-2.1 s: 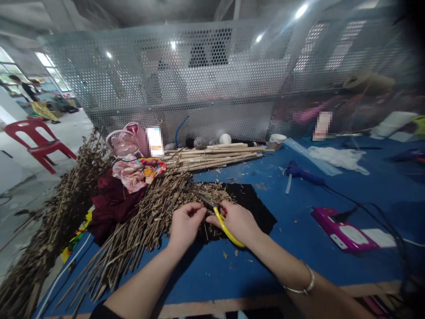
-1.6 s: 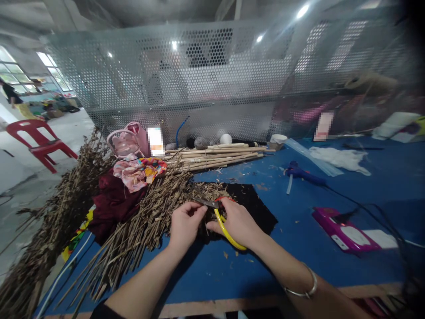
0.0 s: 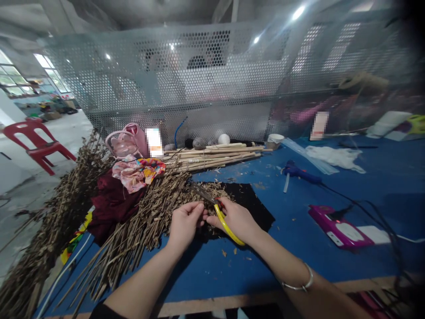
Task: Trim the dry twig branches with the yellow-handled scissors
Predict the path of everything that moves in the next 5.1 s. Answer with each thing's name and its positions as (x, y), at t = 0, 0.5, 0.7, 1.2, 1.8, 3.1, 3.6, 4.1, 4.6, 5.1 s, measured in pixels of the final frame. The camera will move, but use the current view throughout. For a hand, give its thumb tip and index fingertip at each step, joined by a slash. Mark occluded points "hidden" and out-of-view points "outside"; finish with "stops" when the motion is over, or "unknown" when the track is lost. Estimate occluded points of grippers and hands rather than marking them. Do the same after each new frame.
left hand: (204, 206)/(206, 205) (211, 211)/(213, 210) (210, 210)/(211, 210) (208, 209)/(211, 210) (206, 209)/(210, 209) (208, 210)/(212, 209) (209, 210)/(212, 207) (208, 210)/(212, 211) stops

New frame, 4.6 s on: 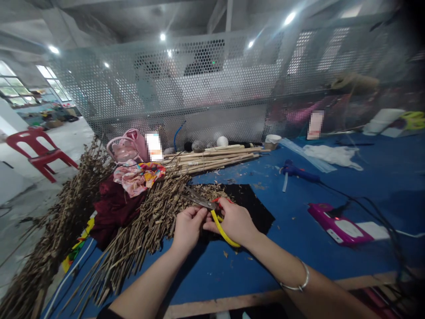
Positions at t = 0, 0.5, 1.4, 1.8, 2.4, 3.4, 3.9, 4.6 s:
left hand: (207, 209)/(210, 213) (206, 209)/(210, 212) (204, 206)/(207, 208) (206, 208)/(208, 210) (206, 208)/(208, 209) (207, 208)/(208, 209) (206, 208)/(206, 203) (206, 208)/(207, 207)

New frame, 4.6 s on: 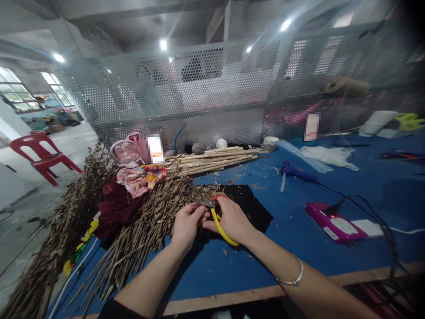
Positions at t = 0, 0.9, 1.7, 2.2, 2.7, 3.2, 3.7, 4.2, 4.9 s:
left hand: (206, 207)/(207, 206) (203, 204)/(200, 203) (203, 205)/(204, 204) (203, 205)/(205, 207) (201, 202)/(201, 205) (202, 204)/(204, 205) (202, 205)/(205, 207) (199, 202)/(202, 207) (198, 204)/(201, 211)

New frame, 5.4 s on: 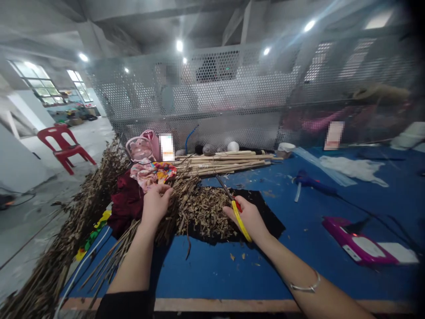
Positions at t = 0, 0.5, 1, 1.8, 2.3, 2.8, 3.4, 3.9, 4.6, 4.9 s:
yellow-handled scissors: (234, 205) (234, 203) (237, 204) (234, 206) (228, 210) (229, 210) (227, 209) stops
dry twig: hidden (175, 189) (187, 195) (217, 214) (207, 205) (206, 205) (205, 204) (209, 206) (213, 208) (213, 209)
left hand: (173, 189)/(172, 190) (173, 191)/(174, 191) (185, 194)/(187, 190) (219, 216)/(218, 220) (207, 202)/(205, 203) (207, 203)/(206, 205) (205, 202)/(204, 203) (211, 205)/(210, 206) (215, 207)/(213, 206) (213, 205)/(214, 209)
right hand: (224, 209)/(234, 211) (224, 209)/(233, 210) (225, 206)/(236, 209) (225, 210)/(230, 207) (220, 220)/(225, 207) (220, 217)/(232, 214) (220, 218)/(229, 208) (219, 218)/(230, 215) (215, 221)/(226, 210) (215, 220)/(226, 211)

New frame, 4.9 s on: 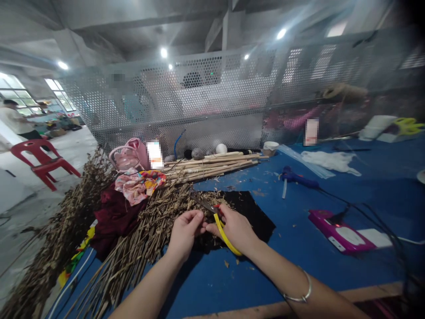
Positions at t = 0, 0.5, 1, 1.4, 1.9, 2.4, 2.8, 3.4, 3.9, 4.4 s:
yellow-handled scissors: (216, 217) (216, 217) (213, 218) (213, 217) (213, 218) (213, 219) (214, 219) (213, 220) (227, 207) (224, 208)
dry twig: (203, 216) (199, 214) (201, 216) (202, 218) (200, 216) (199, 217) (198, 215) (198, 216) (186, 214) hidden
left hand: (202, 213)/(204, 216) (198, 210)/(199, 213) (201, 213)/(202, 213) (203, 215)/(205, 214) (200, 212)/(201, 214) (202, 214)/(202, 216) (197, 212)/(198, 213) (199, 213)/(200, 216) (186, 211)/(185, 208) (175, 201)/(174, 197)
right hand: (207, 228)/(217, 216) (208, 228)/(217, 217) (205, 230)/(215, 215) (205, 229)/(215, 216) (206, 229)/(215, 217) (205, 231)/(214, 217) (206, 230)/(214, 214) (206, 230)/(217, 220) (216, 211)/(226, 213) (215, 213)/(226, 216)

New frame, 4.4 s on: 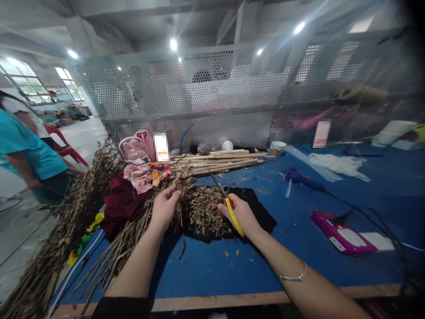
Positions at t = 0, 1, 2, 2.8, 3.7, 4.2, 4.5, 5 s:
yellow-handled scissors: (228, 201) (224, 209) (234, 201) (227, 205) (227, 209) (228, 209) (229, 206) (225, 205)
long thin dry twig: (179, 195) (204, 204) (215, 208) (216, 220) (211, 211) (214, 213) (214, 215) (213, 227)
left hand: (181, 191)/(180, 188) (206, 201)/(203, 198) (214, 210)/(213, 205) (198, 198)/(195, 188) (188, 191)/(185, 186) (195, 195)/(192, 191) (197, 197)/(200, 194) (212, 208)/(211, 199)
right hand: (219, 206)/(230, 209) (216, 216)/(218, 211) (217, 205)/(225, 202) (219, 226)/(220, 216) (219, 224)/(222, 218) (221, 226)/(221, 218) (218, 222)/(220, 214) (217, 218)/(219, 204)

